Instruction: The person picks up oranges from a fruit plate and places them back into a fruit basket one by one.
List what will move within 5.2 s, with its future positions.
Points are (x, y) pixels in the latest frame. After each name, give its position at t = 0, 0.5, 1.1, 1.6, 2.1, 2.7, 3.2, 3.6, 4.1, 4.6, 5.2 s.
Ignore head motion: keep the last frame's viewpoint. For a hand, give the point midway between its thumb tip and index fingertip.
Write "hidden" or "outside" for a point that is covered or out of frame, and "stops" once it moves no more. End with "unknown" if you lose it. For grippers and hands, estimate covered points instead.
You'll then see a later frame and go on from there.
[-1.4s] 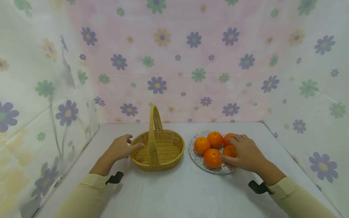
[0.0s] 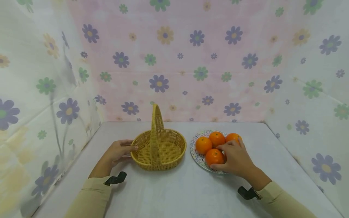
orange: (214, 158) (213, 156) (206, 150) (197, 145) (185, 142) (174, 145) (168, 149) (166, 152) (165, 153) stops
right hand: (210, 158) (208, 156) (201, 150) (192, 145) (180, 142) (170, 145) (164, 150) (162, 153) (162, 155) (161, 154) (169, 148)

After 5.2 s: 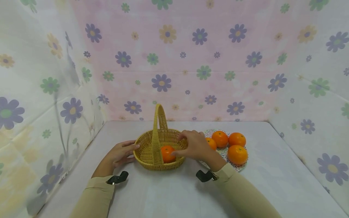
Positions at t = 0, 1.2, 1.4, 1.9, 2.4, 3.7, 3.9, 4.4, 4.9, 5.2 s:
orange: (209, 145) (209, 145) (207, 146) (207, 146) (207, 145) (206, 144) (206, 142) (205, 137) (202, 133) (196, 133)
right hand: (172, 147) (198, 142) (200, 143) (201, 144) (202, 145) (200, 143) (200, 141) (199, 136) (195, 132) (189, 132)

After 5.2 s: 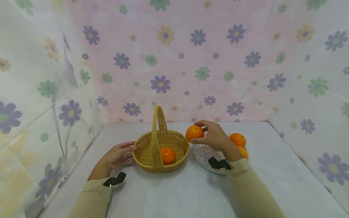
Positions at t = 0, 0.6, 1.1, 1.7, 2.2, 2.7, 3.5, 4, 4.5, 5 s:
orange: (167, 156) (167, 156) (167, 156) (167, 156) (164, 156) (158, 156) (154, 156) stops
orange: (195, 134) (185, 135) (181, 138) (178, 142) (177, 145) (175, 150) (172, 153) stops
right hand: (189, 133) (179, 134) (174, 137) (172, 142) (171, 145) (169, 149) (167, 153) (167, 152) (168, 151) (174, 144)

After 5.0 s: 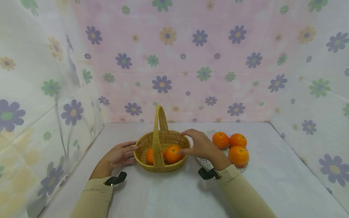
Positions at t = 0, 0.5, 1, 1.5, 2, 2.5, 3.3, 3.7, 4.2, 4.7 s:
orange: (220, 140) (220, 140) (220, 140) (220, 140) (220, 140) (220, 140) (220, 139) (217, 137) (215, 136) (212, 133)
right hand: (176, 144) (186, 137) (198, 133) (207, 130) (212, 132) (214, 135) (214, 136) (211, 135) (210, 133) (206, 131)

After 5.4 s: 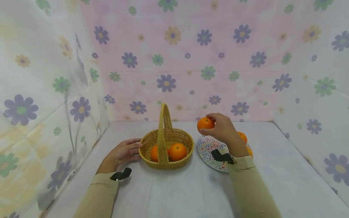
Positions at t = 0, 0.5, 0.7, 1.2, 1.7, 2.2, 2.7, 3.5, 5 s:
orange: (206, 126) (198, 127) (196, 126) (189, 128) (182, 131) (178, 134) (179, 135) (179, 138) (178, 140)
right hand: (200, 123) (192, 124) (190, 124) (183, 125) (177, 129) (174, 132) (174, 134) (175, 137) (175, 138)

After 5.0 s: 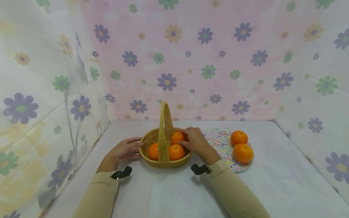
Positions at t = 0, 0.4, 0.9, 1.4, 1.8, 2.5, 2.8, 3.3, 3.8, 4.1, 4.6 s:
right hand: (176, 137) (179, 136) (192, 134) (203, 131) (210, 130) (223, 127) (227, 128) (230, 131) (232, 136) stops

